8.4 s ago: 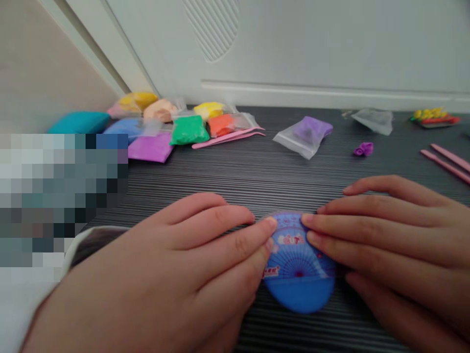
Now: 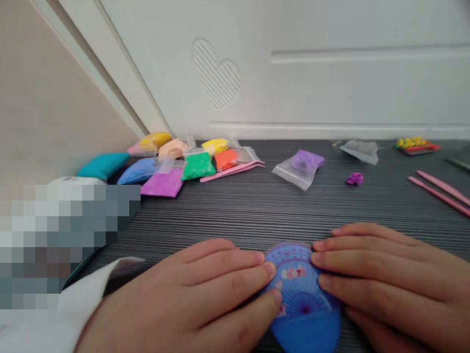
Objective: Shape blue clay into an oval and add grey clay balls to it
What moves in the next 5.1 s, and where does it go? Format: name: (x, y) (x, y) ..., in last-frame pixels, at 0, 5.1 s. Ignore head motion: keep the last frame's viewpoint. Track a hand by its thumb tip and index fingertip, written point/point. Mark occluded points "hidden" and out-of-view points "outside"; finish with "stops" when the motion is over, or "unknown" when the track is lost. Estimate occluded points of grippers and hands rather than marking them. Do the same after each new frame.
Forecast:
clear plastic protractor: (295, 282) (308, 277)
right hand: (339, 300)/(313, 293) (378, 334)/(335, 297)

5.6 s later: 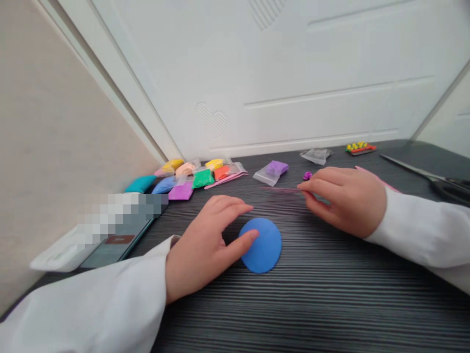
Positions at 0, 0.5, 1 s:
left hand: (255, 233)/(255, 209) (266, 229)/(261, 219) (261, 220)/(268, 205)

